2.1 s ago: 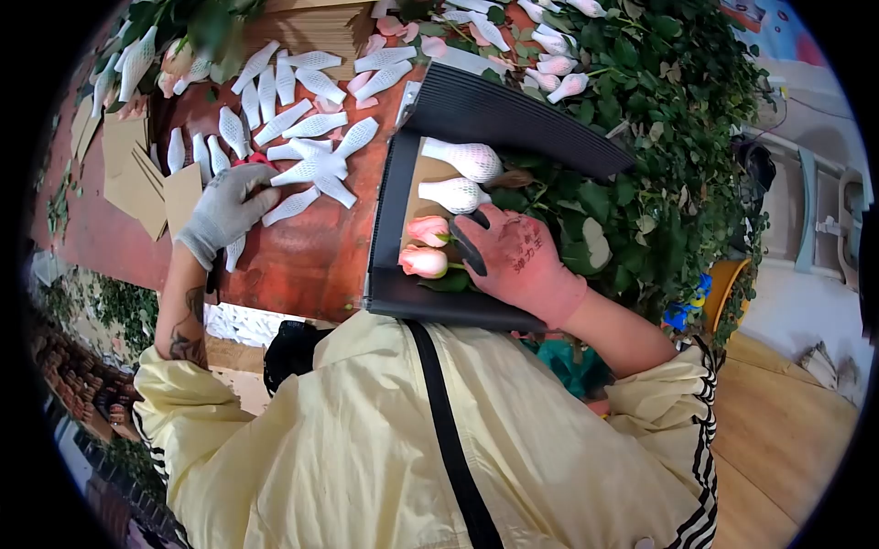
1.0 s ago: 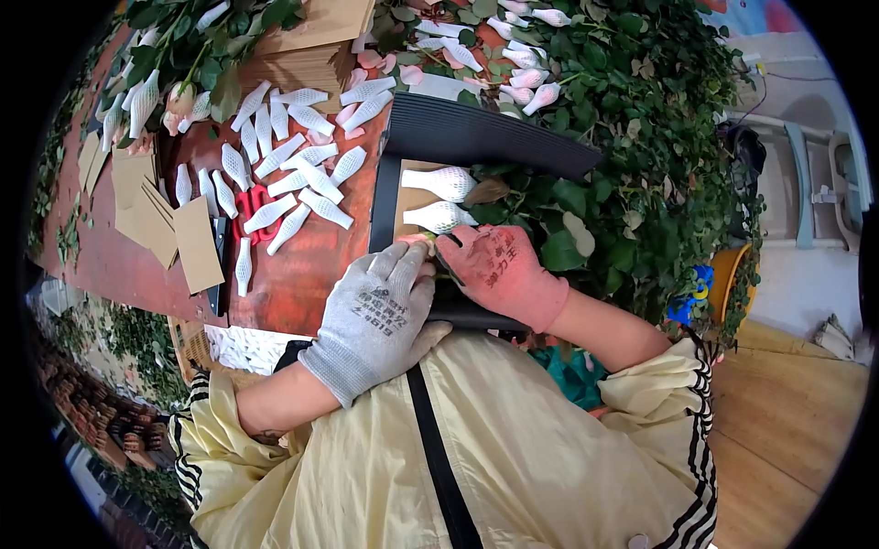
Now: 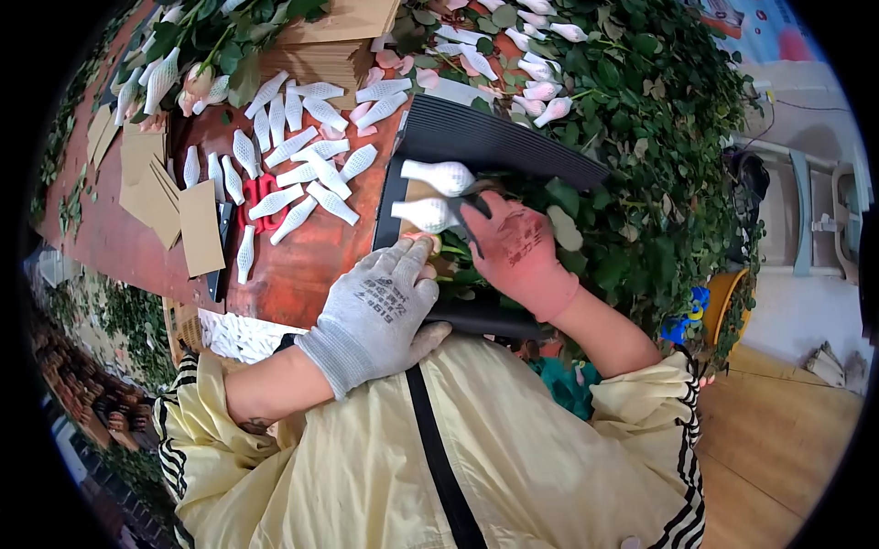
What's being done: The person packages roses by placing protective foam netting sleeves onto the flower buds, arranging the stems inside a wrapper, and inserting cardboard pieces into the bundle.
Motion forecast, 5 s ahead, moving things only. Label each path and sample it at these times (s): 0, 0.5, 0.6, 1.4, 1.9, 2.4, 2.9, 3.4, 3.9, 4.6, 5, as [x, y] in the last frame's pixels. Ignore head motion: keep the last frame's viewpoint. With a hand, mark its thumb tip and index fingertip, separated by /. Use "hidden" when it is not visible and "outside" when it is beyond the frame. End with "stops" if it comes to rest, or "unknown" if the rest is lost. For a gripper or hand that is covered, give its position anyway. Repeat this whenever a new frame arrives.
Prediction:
white foam net sleeve: [441, 176] [441, 176] [441, 176] [441, 176] [441, 176] [446, 185] [434, 185] [434, 187] [322, 180] hidden hidden
left hand: [440, 326]/[422, 277] [410, 228]/[409, 199] [416, 226]/[420, 198] [276, 161]/[275, 138] [424, 252]/[430, 199] [415, 246]/[419, 209] [429, 242]/[429, 189] [416, 180]/[398, 196] [338, 185]/[333, 160] [457, 231]/[453, 182] [457, 233]/[459, 187]
right hand: [475, 242]/[468, 204] [472, 245]/[462, 225] [473, 249]/[463, 224] [468, 237]/[464, 218] [470, 235]/[464, 211] [488, 222]/[486, 190] [478, 208]/[473, 182] [480, 204]/[477, 187] [474, 201]/[470, 177] [608, 83]/[603, 68] [593, 52]/[590, 49]

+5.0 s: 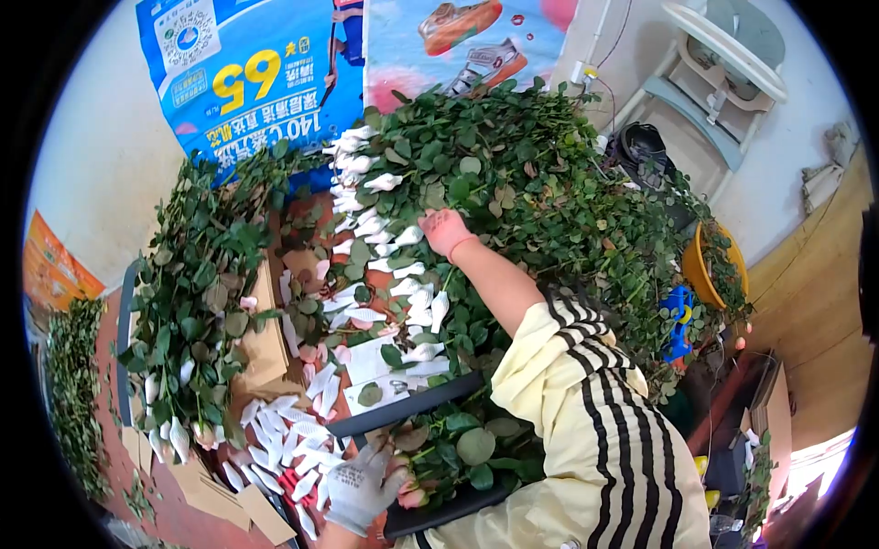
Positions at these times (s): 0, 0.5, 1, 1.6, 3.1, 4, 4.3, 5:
leafy rose with netted bud: [409, 236] [621, 45] [546, 470] [564, 484] hidden hidden hidden hidden
left hand: [405, 474]/[391, 445] [401, 470]/[386, 447] [393, 468]/[385, 451] [385, 476]/[379, 451] [290, 454]/[262, 432] [308, 451]/[278, 435] stops
right hand: [432, 230]/[429, 227] [608, 74]/[613, 60] [532, 455]/[523, 435] [541, 486]/[534, 442] unknown

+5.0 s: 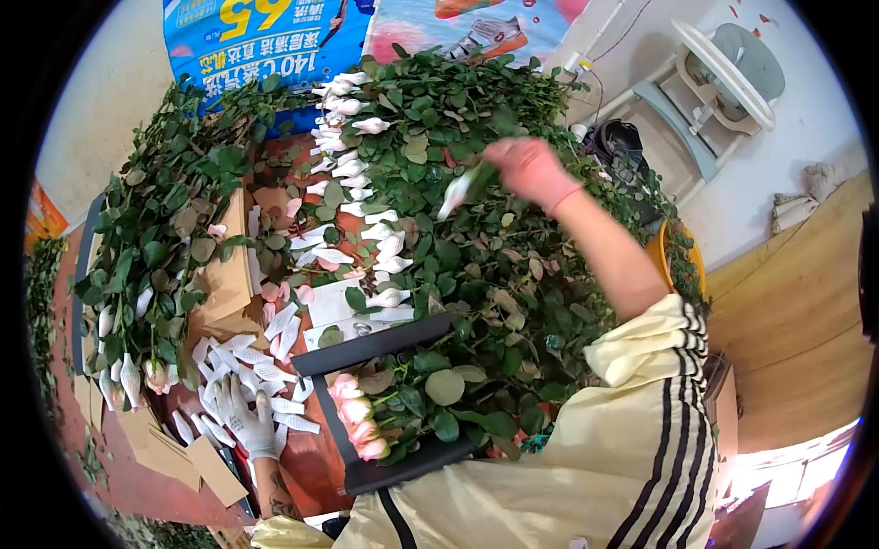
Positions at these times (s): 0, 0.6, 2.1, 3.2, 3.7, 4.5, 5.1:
white foam net sleeve: [453, 196] [357, 185] [465, 484] [253, 426] [340, 460] [231, 403] hidden
pink rose: [459, 191] [369, 188] [460, 500] [266, 417] [353, 459] [440, 472] [461, 507]
left hand: [258, 397]/[231, 378] [234, 444]/[217, 389] [469, 537]/[459, 543] [245, 447]/[241, 390] [324, 485]/[333, 416] [237, 400]/[241, 393] [467, 529]/[454, 492]
right hand: [506, 161]/[495, 156] [520, 135]/[461, 99] [440, 422]/[397, 400] [845, 233]/[826, 188] [566, 454]/[543, 417] [483, 473]/[467, 447] [456, 487]/[428, 467]

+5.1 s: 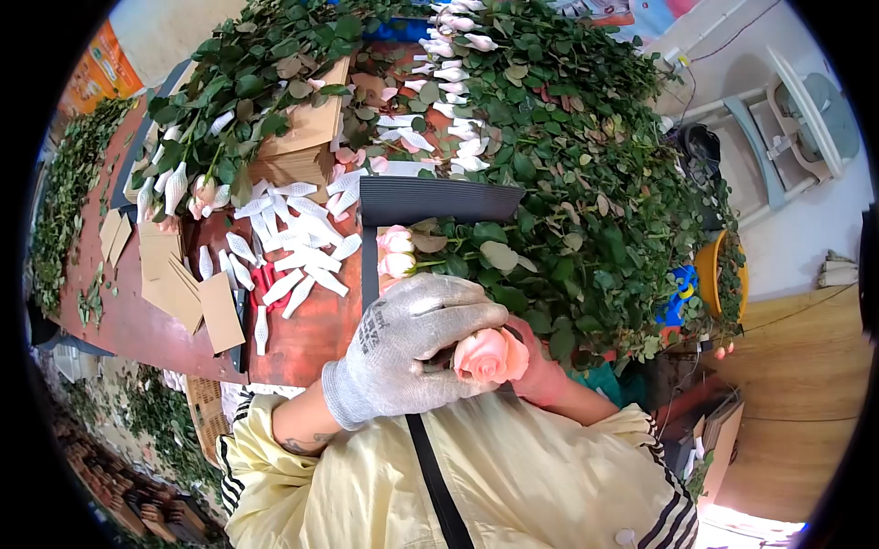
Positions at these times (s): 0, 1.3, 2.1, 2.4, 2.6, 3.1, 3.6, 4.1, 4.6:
pink rose: [490, 357] [382, 227] [389, 227] stops
left hand: [489, 385]/[497, 317] [430, 309]/[413, 257] [401, 287]/[408, 256] [365, 256]/[373, 240] [400, 266]/[399, 252] [398, 270]/[394, 259] [384, 261]/[397, 248] [353, 265]/[349, 232] [190, 277]/[161, 271]
right hand: [481, 355]/[460, 323] [425, 240]/[411, 222] [475, 234]/[467, 199] [473, 234]/[463, 215] [426, 241]/[424, 230] [419, 241]/[414, 236] [431, 290]/[432, 268] [449, 307]/[435, 273] [515, 325]/[510, 276]

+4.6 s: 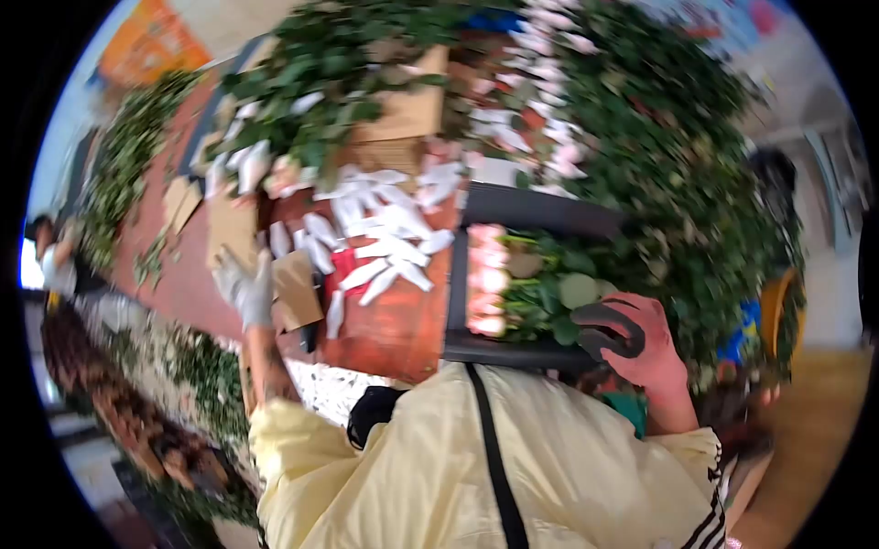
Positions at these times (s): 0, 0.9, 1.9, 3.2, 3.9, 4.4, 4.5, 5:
black corrugated cover sheet: hidden [529, 361] [506, 380] [532, 292] [527, 283] stops
left hand: [264, 254]/[232, 245] [428, 361]/[435, 364] [455, 264]/[464, 241] [496, 359]/[494, 342] [475, 238]/[471, 217] [474, 250]/[456, 265] [475, 246]/[457, 265] [470, 243]/[457, 264]
right hand: [602, 353]/[607, 306] [594, 383]/[588, 342] [547, 424]/[523, 388] [566, 256]/[567, 238] [572, 243]/[582, 237] [571, 253]/[573, 245] [575, 257]/[577, 246] [501, 322]/[502, 280]

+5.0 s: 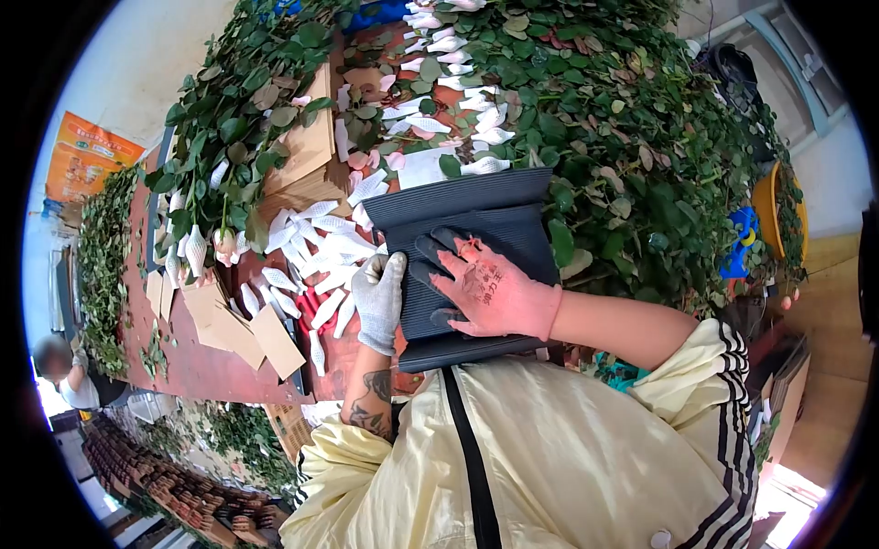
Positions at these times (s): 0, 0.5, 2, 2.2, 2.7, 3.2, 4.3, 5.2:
black plier stapler: [295, 354] [295, 354] [307, 267] [312, 248] [319, 222] [321, 222] hidden [328, 301]
small brown cardboard piece: [276, 342] [268, 343] [256, 354] [256, 354] [256, 354] [256, 354] [256, 354] [221, 349]
left hand: [399, 253]/[395, 278] [313, 335]/[302, 327] [277, 288]/[263, 254] [292, 266]/[270, 235] [295, 235]/[280, 200] [295, 234]/[282, 197] [332, 293]/[319, 257] [225, 357]/[222, 353]

